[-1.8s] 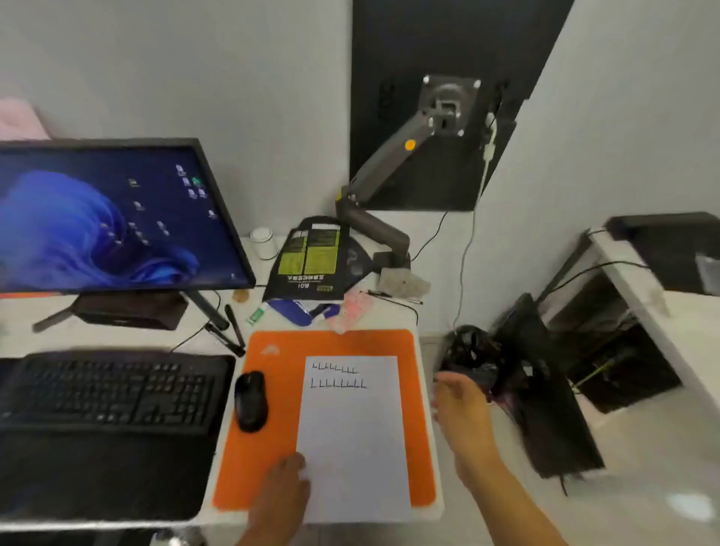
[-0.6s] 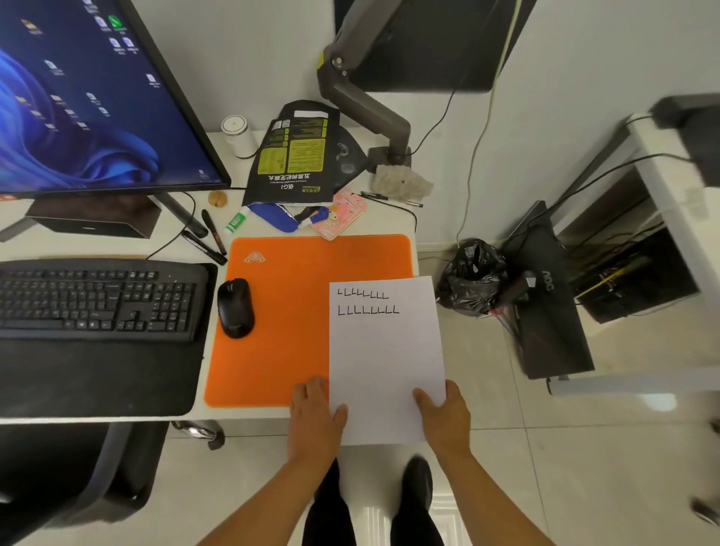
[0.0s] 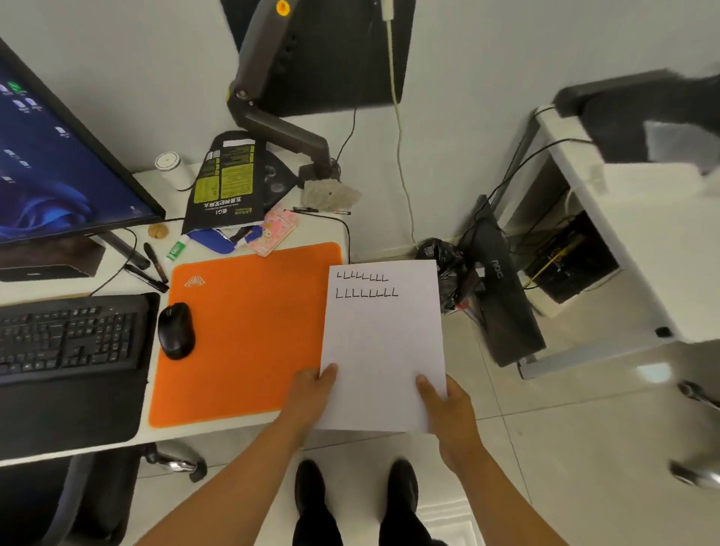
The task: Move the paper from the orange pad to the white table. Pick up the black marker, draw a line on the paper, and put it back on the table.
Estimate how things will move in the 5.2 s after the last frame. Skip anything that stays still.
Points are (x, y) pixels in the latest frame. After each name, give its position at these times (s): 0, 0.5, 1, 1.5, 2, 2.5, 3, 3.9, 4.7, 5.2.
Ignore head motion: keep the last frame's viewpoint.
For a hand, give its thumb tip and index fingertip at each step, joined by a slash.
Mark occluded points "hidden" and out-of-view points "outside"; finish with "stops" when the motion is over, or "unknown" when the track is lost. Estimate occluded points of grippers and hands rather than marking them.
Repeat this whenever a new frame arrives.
white paper sheet with L marks: (381, 346) (539, 334) (702, 322) outside outside outside outside outside outside outside
left hand: (333, 363)/(340, 373) (477, 338)/(485, 344) (633, 307)/(635, 310) outside outside outside outside outside outside outside
right hand: (417, 376)/(419, 371) (602, 382)/(582, 383) outside outside outside outside outside outside outside outside

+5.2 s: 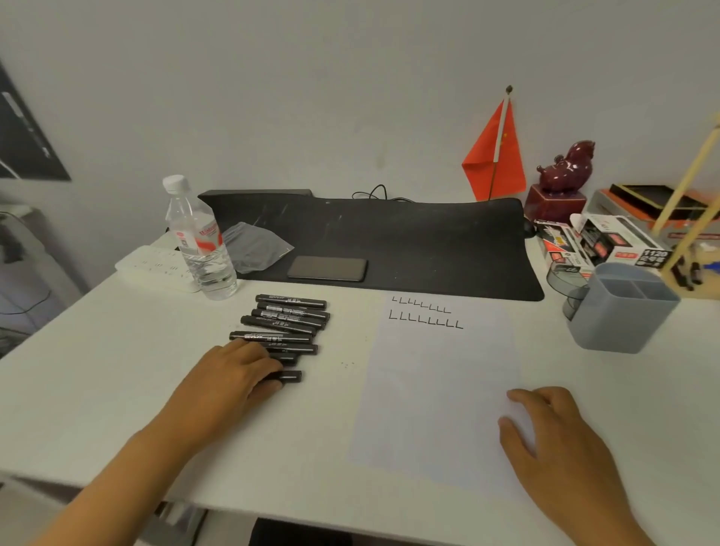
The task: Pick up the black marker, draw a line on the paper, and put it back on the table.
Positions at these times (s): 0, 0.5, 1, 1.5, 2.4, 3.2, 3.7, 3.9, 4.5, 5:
black marker: (268, 376) (398, 349) (472, 359) (481, 366) (428, 302) (419, 317) (417, 317) (419, 317) stops
left hand: (280, 382)/(279, 375) (381, 326)/(386, 310) (446, 372)/(451, 360) (447, 369)/(431, 391) (399, 358)/(387, 349) stops
right hand: (504, 420)/(509, 395) (437, 391)/(432, 362) (478, 335)/(482, 363) (467, 345)/(478, 378) (408, 291)/(407, 300) (407, 309)/(401, 317) (407, 308)/(400, 316) (408, 312)/(405, 325) stops

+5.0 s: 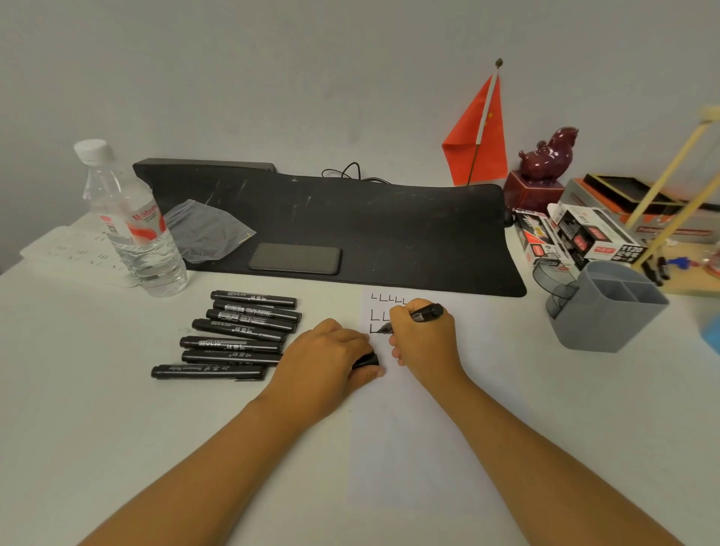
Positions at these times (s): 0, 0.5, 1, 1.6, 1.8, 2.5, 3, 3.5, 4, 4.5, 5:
black marker: (411, 319) (437, 317) (419, 330) (429, 344) (479, 326) (551, 352) (571, 383) stops
black marker: (208, 371) (208, 371) (208, 371) (208, 371) (208, 371) (239, 380) (340, 353) (427, 359) (442, 339) (509, 282) (431, 323)
left hand: (384, 367)/(370, 359) (378, 343)/(370, 334) (384, 353)/(381, 335) (408, 366)/(403, 373) (318, 362)/(309, 358) (243, 389)/(238, 378) (332, 343)/(331, 338) (401, 380)/(389, 381) (414, 357)/(389, 368) (345, 334)/(334, 359) (396, 358)/(383, 353)
right hand: (395, 313)/(394, 329) (425, 304)/(410, 321) (413, 316)/(401, 336) (403, 327)/(404, 355) (449, 300)/(454, 325) (536, 338)/(549, 344) (425, 373)/(417, 343) (440, 345)/(436, 355) (425, 316)/(430, 347) (499, 262)/(499, 287) (412, 312)/(409, 322)

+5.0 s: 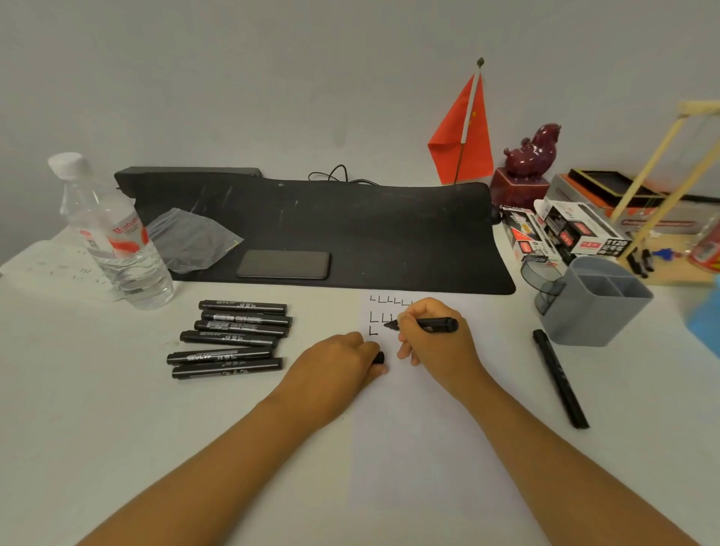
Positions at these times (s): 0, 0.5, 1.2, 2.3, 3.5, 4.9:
black marker: (421, 325) (416, 327) (426, 324) (443, 346) (524, 364) (531, 359)
black marker: (227, 367) (227, 367) (227, 367) (227, 367) (245, 369) (424, 356)
left hand: (388, 363)/(375, 358) (387, 360)/(378, 354) (386, 362)/(373, 358) (396, 358)/(397, 374) (224, 396)/(227, 375) (386, 359)/(372, 347)
right hand: (403, 314)/(400, 325) (399, 314)/(400, 328) (409, 316)/(410, 332) (411, 322)/(416, 349) (500, 326)/(520, 331) (428, 350)/(427, 343)

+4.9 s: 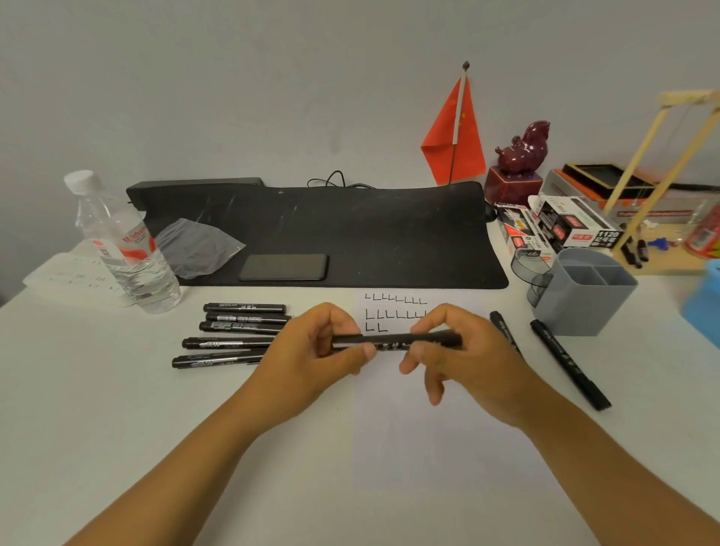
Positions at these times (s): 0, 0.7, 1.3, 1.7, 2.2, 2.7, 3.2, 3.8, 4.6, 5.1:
black marker: (396, 340) (471, 302) (423, 319) (423, 319) (429, 317) (455, 310) (434, 328) (440, 330) (532, 349) (530, 349)
black marker: (218, 359) (218, 359) (218, 359) (218, 359) (218, 359) (218, 359) (218, 359) (218, 359) (247, 357) (365, 324)
left hand: (370, 348)/(359, 339) (327, 321)/(327, 348) (383, 359)/(372, 359) (383, 357)/(373, 355) (382, 358)/(370, 359) (380, 344)/(371, 333) (390, 357)/(386, 345) (416, 365)/(407, 369) (247, 366)/(249, 350) (341, 324)/(339, 309)
right hand: (409, 339)/(410, 333) (455, 294)/(455, 311) (403, 306)/(402, 318) (406, 310)/(409, 327) (414, 313)/(413, 329) (435, 298)/(431, 316) (409, 315)/(411, 334) (413, 315)/(420, 341) (493, 317)/(525, 329) (377, 380)/(372, 347)

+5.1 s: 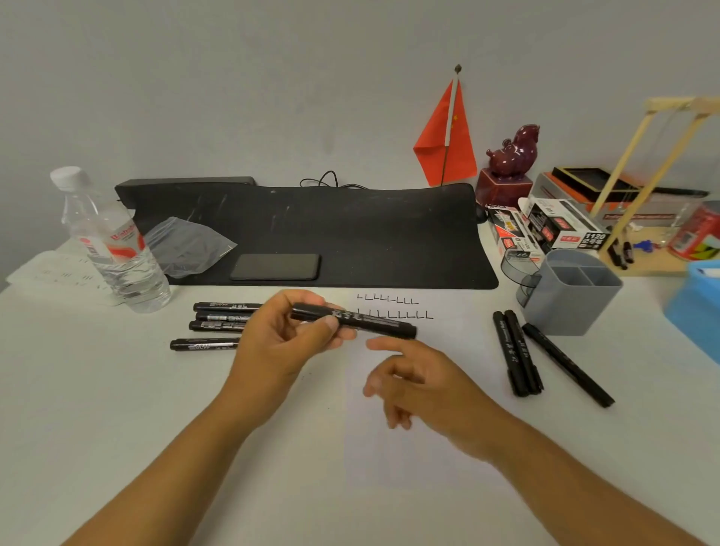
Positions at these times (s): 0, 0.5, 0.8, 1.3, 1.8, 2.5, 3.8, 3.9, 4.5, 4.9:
black marker: (354, 321) (409, 339) (444, 283) (425, 315) (425, 316) (449, 320) (550, 336) (548, 349) (534, 373) (533, 361)
black marker: (208, 344) (208, 344) (208, 344) (208, 344) (208, 344) (208, 344) (208, 344) (247, 345) (254, 323) (370, 333)
left hand: (332, 323)/(330, 308) (380, 359)/(362, 380) (357, 338)/(351, 350) (383, 359)/(369, 357) (383, 361)/(368, 356) (376, 351)/(382, 335) (278, 347)/(280, 340) (237, 352)/(239, 343) (266, 325)/(266, 319) (351, 338)/(343, 334)
right hand: (368, 378)/(362, 346) (398, 320)/(406, 343) (426, 270)/(425, 289) (410, 303)/(405, 316) (413, 310)/(410, 327) (431, 309)/(418, 326) (513, 301)/(541, 315) (515, 314)/(544, 317) (489, 316)/(509, 327) (396, 331)/(392, 334)

